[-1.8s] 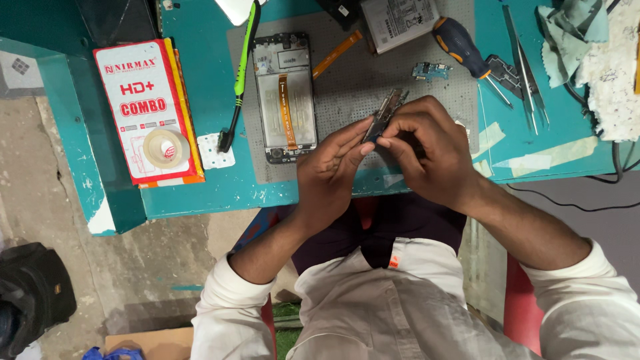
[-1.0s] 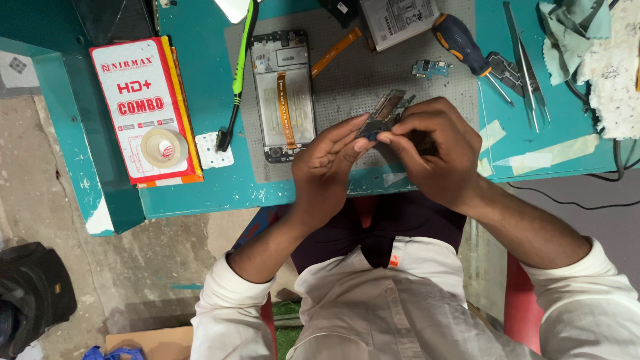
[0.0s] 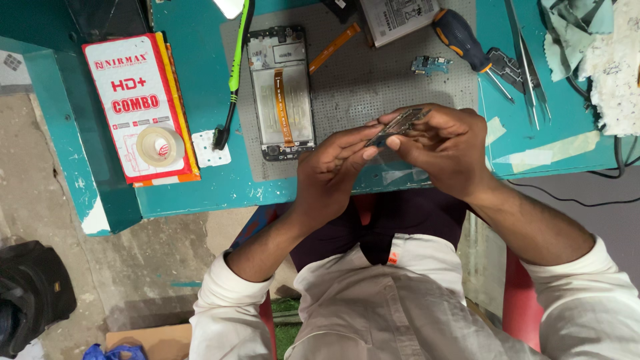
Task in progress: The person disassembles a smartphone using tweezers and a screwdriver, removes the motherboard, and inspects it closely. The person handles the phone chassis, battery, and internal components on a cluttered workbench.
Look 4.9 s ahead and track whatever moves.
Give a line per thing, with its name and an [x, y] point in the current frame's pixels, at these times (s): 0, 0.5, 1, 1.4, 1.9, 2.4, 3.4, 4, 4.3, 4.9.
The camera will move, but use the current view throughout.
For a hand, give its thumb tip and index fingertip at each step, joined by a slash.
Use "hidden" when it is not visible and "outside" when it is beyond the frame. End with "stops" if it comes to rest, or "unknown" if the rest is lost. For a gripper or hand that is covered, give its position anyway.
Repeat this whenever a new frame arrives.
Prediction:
smartphone motherboard: [398, 124] [388, 114] [392, 118] [395, 122] [388, 116] [391, 120] [385, 124] [377, 109] [378, 118] [383, 135]
left hand: [369, 155]/[375, 131] [360, 143]/[365, 113] [363, 147]/[369, 116] [368, 150]/[374, 125] [359, 143]/[365, 114] [359, 145]/[367, 118] [355, 147]/[366, 125] [344, 132]/[354, 106] [344, 133]/[360, 108] [351, 151]/[362, 132]
right hand: [393, 140]/[389, 121] [394, 143]/[385, 112] [395, 136]/[387, 111] [393, 137]/[390, 119] [393, 136]/[385, 113] [390, 135]/[402, 124] [388, 143]/[386, 125] [392, 138]/[409, 69] [394, 131]/[392, 96] [400, 131]/[402, 122]

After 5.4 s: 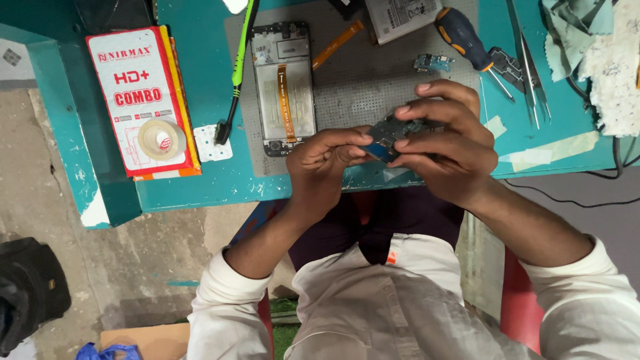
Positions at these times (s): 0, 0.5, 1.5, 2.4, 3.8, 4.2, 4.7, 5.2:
smartphone motherboard: [392, 136] [396, 141] [398, 154] [387, 135] [380, 119] [383, 123] [389, 130] [390, 145]
left hand: [357, 149]/[364, 137] [360, 152]/[368, 143] [373, 156]/[384, 149] [361, 144]/[372, 135] [354, 128]/[359, 132] [361, 123]/[364, 124] [365, 132]/[368, 129] [368, 141]/[374, 141]
right hand: [385, 164]/[399, 144] [390, 157]/[406, 153] [388, 177]/[401, 182] [403, 138]/[403, 125] [393, 125]/[393, 117] [390, 124]/[391, 116] [386, 141]/[386, 127] [388, 154]/[389, 142]

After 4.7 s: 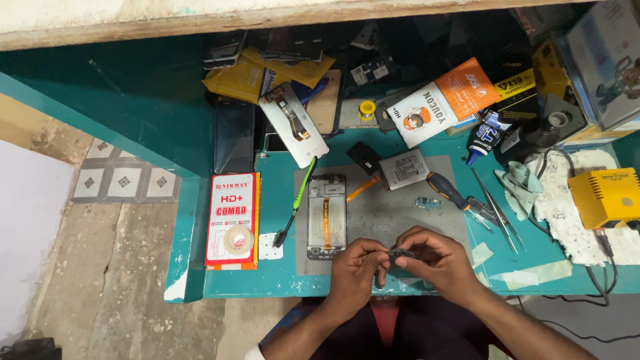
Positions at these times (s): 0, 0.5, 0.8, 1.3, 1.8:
smartphone motherboard: [402, 254] [404, 264] [408, 268] [401, 258] [387, 245]
left hand: [384, 254]/[386, 253] [387, 260]/[391, 261] [390, 263]/[393, 265] [397, 272]/[391, 235] [371, 250]/[373, 229]
right hand: [401, 262]/[400, 251] [403, 272]/[403, 262] [406, 276]/[407, 264] [400, 263]/[400, 248] [388, 264]/[390, 241]

